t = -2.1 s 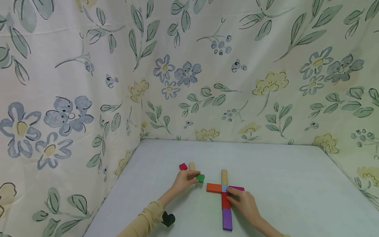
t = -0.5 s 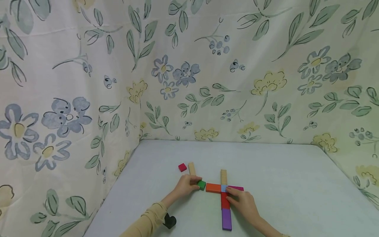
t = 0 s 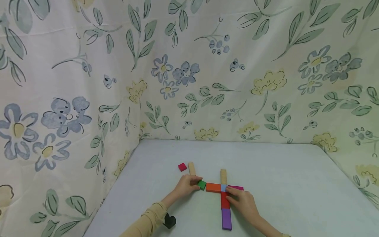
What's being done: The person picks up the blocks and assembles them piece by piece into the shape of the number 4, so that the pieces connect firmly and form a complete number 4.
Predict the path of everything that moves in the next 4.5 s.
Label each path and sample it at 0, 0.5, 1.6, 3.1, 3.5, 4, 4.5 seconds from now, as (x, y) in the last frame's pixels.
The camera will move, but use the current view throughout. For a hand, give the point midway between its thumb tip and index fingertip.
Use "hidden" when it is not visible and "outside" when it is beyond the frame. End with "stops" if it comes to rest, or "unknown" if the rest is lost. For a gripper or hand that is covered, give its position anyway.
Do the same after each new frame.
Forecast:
left hand: (201, 185) (201, 185) (201, 182) (191, 172) stops

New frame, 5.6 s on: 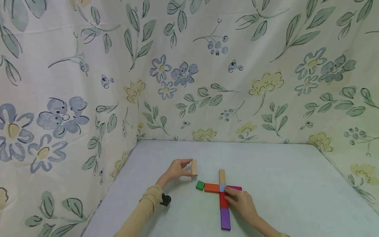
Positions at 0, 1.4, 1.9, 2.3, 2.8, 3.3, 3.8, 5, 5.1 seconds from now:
long natural wood block: (194, 167) (205, 169) (205, 173) stops
left hand: (193, 168) (205, 169) (205, 173) stops

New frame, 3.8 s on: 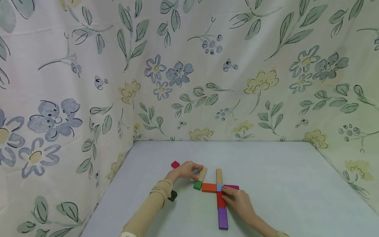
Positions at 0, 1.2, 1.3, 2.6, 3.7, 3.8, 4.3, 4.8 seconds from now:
small crimson square block: (175, 165) (175, 165) (175, 165) (175, 165) (175, 164) (175, 164) (175, 162) (178, 155)
left hand: (202, 175) (203, 173) (204, 173) (178, 157) (174, 166) (174, 166) (174, 164) (176, 156)

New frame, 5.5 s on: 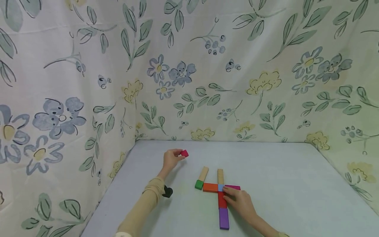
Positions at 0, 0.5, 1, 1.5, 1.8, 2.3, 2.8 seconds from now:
small crimson square block: (185, 153) (194, 156) (199, 157) (205, 159) (207, 162) (208, 163) hidden
left hand: (183, 155) (193, 156) (198, 157) (204, 159) (206, 162) (207, 163) unknown

